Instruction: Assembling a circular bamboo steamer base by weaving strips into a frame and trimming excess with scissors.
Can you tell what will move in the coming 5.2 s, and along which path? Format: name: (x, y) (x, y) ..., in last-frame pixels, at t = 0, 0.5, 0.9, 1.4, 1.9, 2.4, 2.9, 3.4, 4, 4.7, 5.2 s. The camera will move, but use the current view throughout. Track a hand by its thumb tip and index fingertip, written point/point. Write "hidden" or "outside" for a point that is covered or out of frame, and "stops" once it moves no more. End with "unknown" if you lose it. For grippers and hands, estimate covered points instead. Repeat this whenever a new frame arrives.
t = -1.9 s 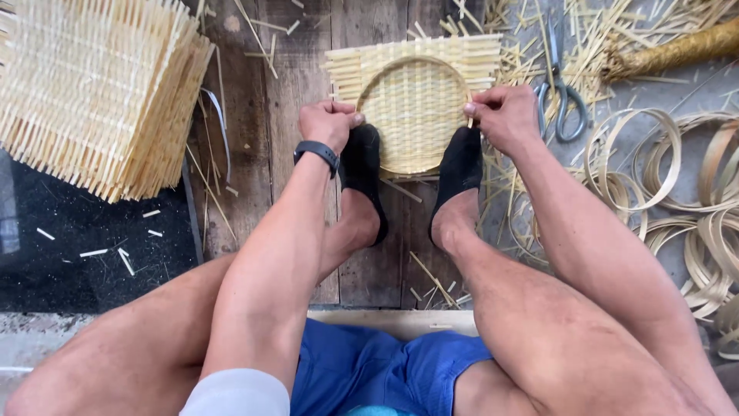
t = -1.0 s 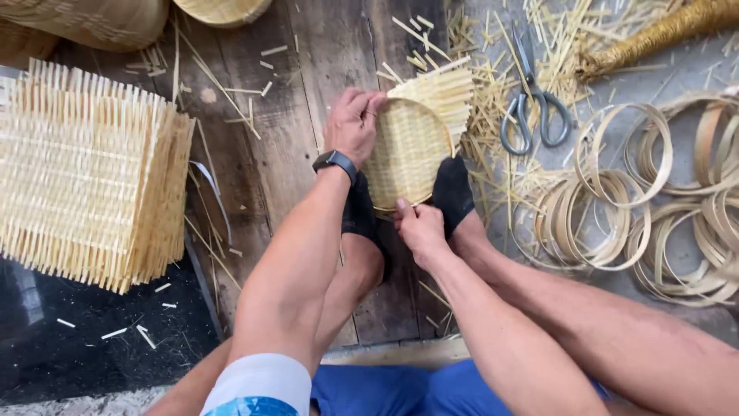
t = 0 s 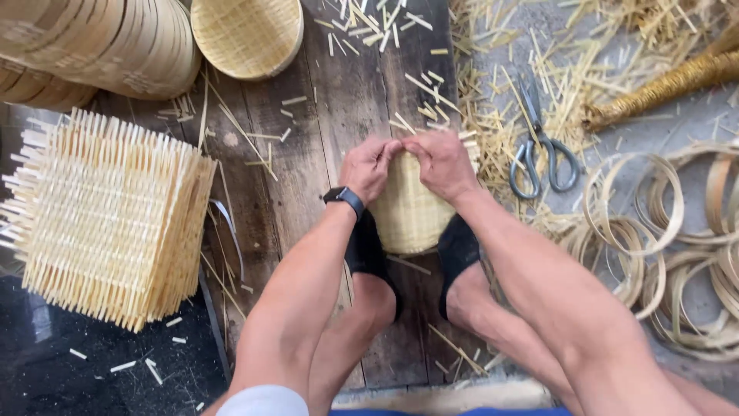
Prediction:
woven bamboo mat: (411, 202) (414, 205) (422, 139) (409, 150) (416, 181) (419, 188) (419, 197) (404, 177) (407, 176) (403, 167) (402, 171)
bamboo hoop: (411, 196) (412, 203) (408, 164) (397, 171) (407, 184) (415, 187) (417, 192) (408, 182) (417, 183) (409, 180) (411, 180)
round dark wooden mold: hidden hidden (406, 160) (398, 167) (410, 183) (417, 186) (421, 191) (410, 180) (420, 183) (413, 180) (414, 182)
metal scissors: (537, 139) (537, 139) (537, 139) (524, 147) (500, 181) (495, 175) (493, 175) (500, 168) (477, 163) stops
left hand: (397, 146)/(397, 143) (409, 170)/(402, 155) (398, 203)/(417, 186) (428, 174)/(375, 138) (415, 218)/(429, 160) (426, 212)/(413, 152) (416, 223)/(434, 160) (434, 202)/(394, 148) (437, 208)/(421, 147) (436, 212)/(418, 149) (423, 218)/(425, 157)
right hand: (410, 147)/(406, 141) (500, 117)/(485, 119) (559, 205)/(559, 199) (515, 192)/(533, 176) (488, 202)/(514, 185) (503, 182)/(525, 183) (495, 184)/(524, 179) (497, 184)/(526, 173) (479, 180)/(509, 163) (492, 176)/(509, 170) (496, 176)/(512, 178)

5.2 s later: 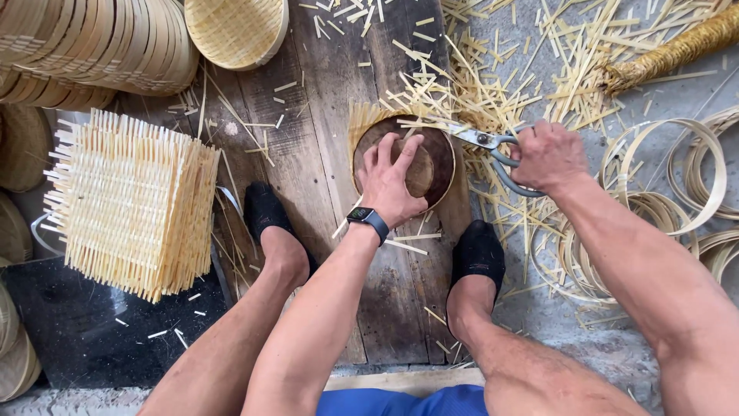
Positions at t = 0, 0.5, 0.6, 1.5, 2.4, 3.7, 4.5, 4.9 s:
woven bamboo mat: (395, 155) (402, 151) (405, 150) hidden hidden hidden hidden (427, 158)
bamboo hoop: (404, 164) (402, 161) (405, 160) (411, 164) (411, 168) (421, 172) (421, 165) (429, 161)
round dark wooden mold: (408, 165) (403, 161) (407, 160) (411, 162) (414, 168) (419, 172) (419, 161) (448, 170)
metal scissors: (490, 142) (492, 143) (484, 138) (496, 143) (501, 140) (551, 113) stops
left hand: (420, 203)/(417, 138) (432, 196)/(406, 129) (435, 187)/(402, 128) (432, 193)/(430, 134) (409, 207)/(440, 163) (379, 156)/(373, 154) (394, 196)/(397, 196) (425, 183)/(410, 148)
right hand: (512, 152)/(532, 153) (513, 154)/(537, 148) (493, 159)/(528, 140) (517, 154)/(540, 145) (519, 155)/(539, 162) (465, 180)/(468, 179) (459, 190)/(456, 194) (425, 196)/(473, 146)

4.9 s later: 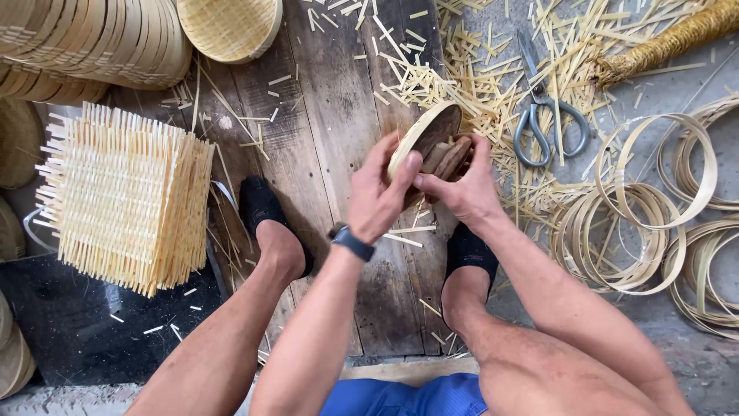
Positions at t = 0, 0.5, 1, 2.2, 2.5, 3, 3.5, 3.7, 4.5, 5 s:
woven bamboo mat: (420, 139) (378, 160) (363, 141) (220, 39) stops
bamboo hoop: (423, 141) (378, 160) (363, 141) (220, 39) stops
round dark wooden mold: (441, 156) (514, 142) (505, 161) (476, 175) (400, 177) (395, 170) (390, 174) (390, 174) hidden hidden
woven bamboo mat: (114, 194) (114, 194) (114, 194) (114, 194) (114, 194) (108, 198) (29, 257) (47, 204) (400, 169) (393, 160)
left hand: (419, 167)/(404, 134) (331, 126)/(343, 150) (401, 184)/(403, 163) (331, 103)/(319, 86) (362, 169)/(362, 156) (178, 209)/(119, 199) (66, 209)/(64, 206) (69, 192)/(76, 189) (348, 181)/(338, 173) (346, 179)/(334, 168)
right hand: (419, 182)/(465, 134) (540, 159)/(514, 132) (535, 174)/(513, 155) (538, 171)/(498, 162) (455, 155)/(431, 156) (443, 187)/(438, 195) (450, 188)/(446, 196) (460, 174)/(452, 177) (450, 174)/(456, 157) (588, 162)/(620, 151)

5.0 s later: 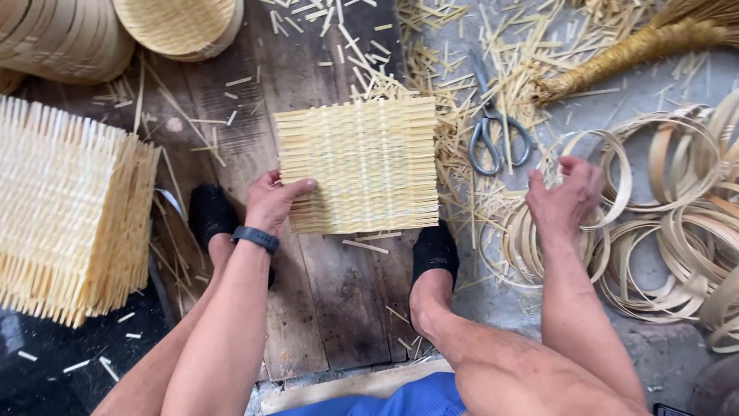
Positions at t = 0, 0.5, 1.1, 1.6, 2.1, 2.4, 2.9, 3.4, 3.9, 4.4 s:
bamboo hoop: (589, 179) (649, 122) (445, 257) (418, 197) (405, 191) (388, 176) (383, 173) (378, 176) (376, 180) (375, 172)
left hand: (312, 183)/(297, 172) (296, 149)/(249, 123) (395, 127)/(414, 192) (335, 129)/(378, 152) (344, 128)/(336, 156) (312, 125)/(324, 145) (328, 168)/(324, 164) (327, 174)/(320, 168) stops
right hand: (539, 171)/(565, 162) (588, 171)/(595, 168) (427, 188)/(419, 175) (451, 153)/(443, 135) (468, 131)/(476, 167) (461, 150)/(453, 151) (437, 162)/(442, 157) (432, 163)/(437, 155) stops

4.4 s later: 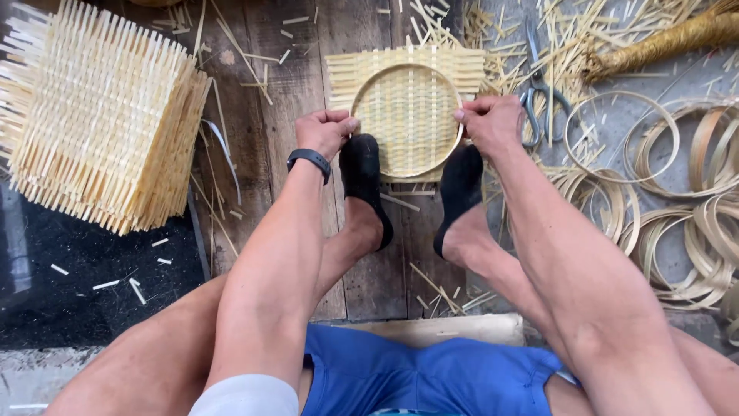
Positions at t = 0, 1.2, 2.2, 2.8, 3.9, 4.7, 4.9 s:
round dark wooden mold: hidden hidden (419, 72) (394, 103) (401, 112) (409, 116) (411, 119)
metal scissors: (538, 84) (538, 84) (538, 84) (517, 86) (461, 125) (487, 123) (475, 109)
woven bamboo mat: (405, 113) (416, 92) (442, 64) (404, 92) (406, 107) (418, 110) (420, 111)
bamboo hoop: (405, 120) (409, 109) (422, 76) (393, 107) (400, 113) (408, 117) (411, 120)
left hand: (355, 120)/(349, 117) (403, 55)/(404, 54) (416, 110)/(422, 95) (428, 125)/(378, 69) (412, 151)/(416, 82) (424, 146)/(405, 75) (421, 151)/(411, 77)
right hand: (459, 116)/(465, 112) (422, 91)/(431, 92) (598, 135)/(602, 134) (505, 137)/(529, 118) (449, 138)/(459, 156) (503, 136)/(516, 139) (480, 126)/(514, 118)

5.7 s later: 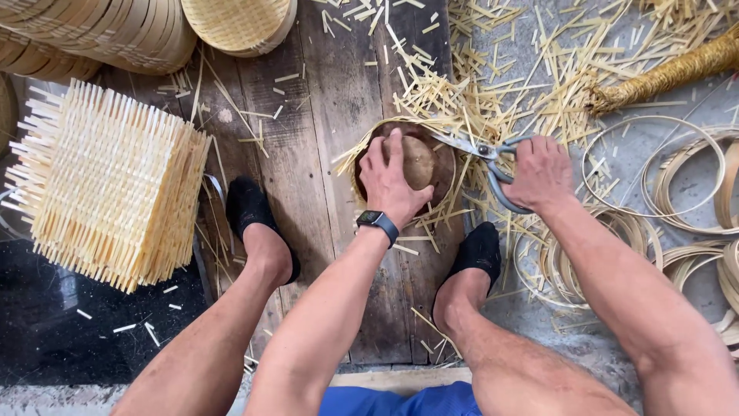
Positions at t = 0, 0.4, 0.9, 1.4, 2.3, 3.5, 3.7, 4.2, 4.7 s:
round dark wooden mold: (405, 168) (407, 169) (414, 180) (412, 174) (409, 169) (410, 174) (414, 178) (415, 173) (426, 187)
metal scissors: (488, 153) (489, 154) (478, 151) (475, 147) (474, 145) (490, 151) (473, 145) (542, 120) (546, 118)
bamboo hoop: (404, 169) (406, 170) (413, 180) (411, 175) (408, 169) (407, 173) (412, 177) (414, 173) (427, 182)
left hand: (431, 191)/(394, 127) (421, 201)/(415, 131) (405, 214)/(438, 150) (433, 200)/(409, 134) (435, 196)/(412, 135) (410, 213)/(434, 158) (409, 217)/(439, 168) (429, 210)/(428, 154) (439, 130)/(431, 127)
right hand: (491, 173)/(527, 158) (500, 166)/(524, 154) (490, 169)/(518, 147) (484, 168)/(518, 151) (480, 166)/(516, 145) (506, 168)/(527, 153) (486, 167)/(513, 140) (526, 162)/(564, 146) (468, 171)/(470, 167)

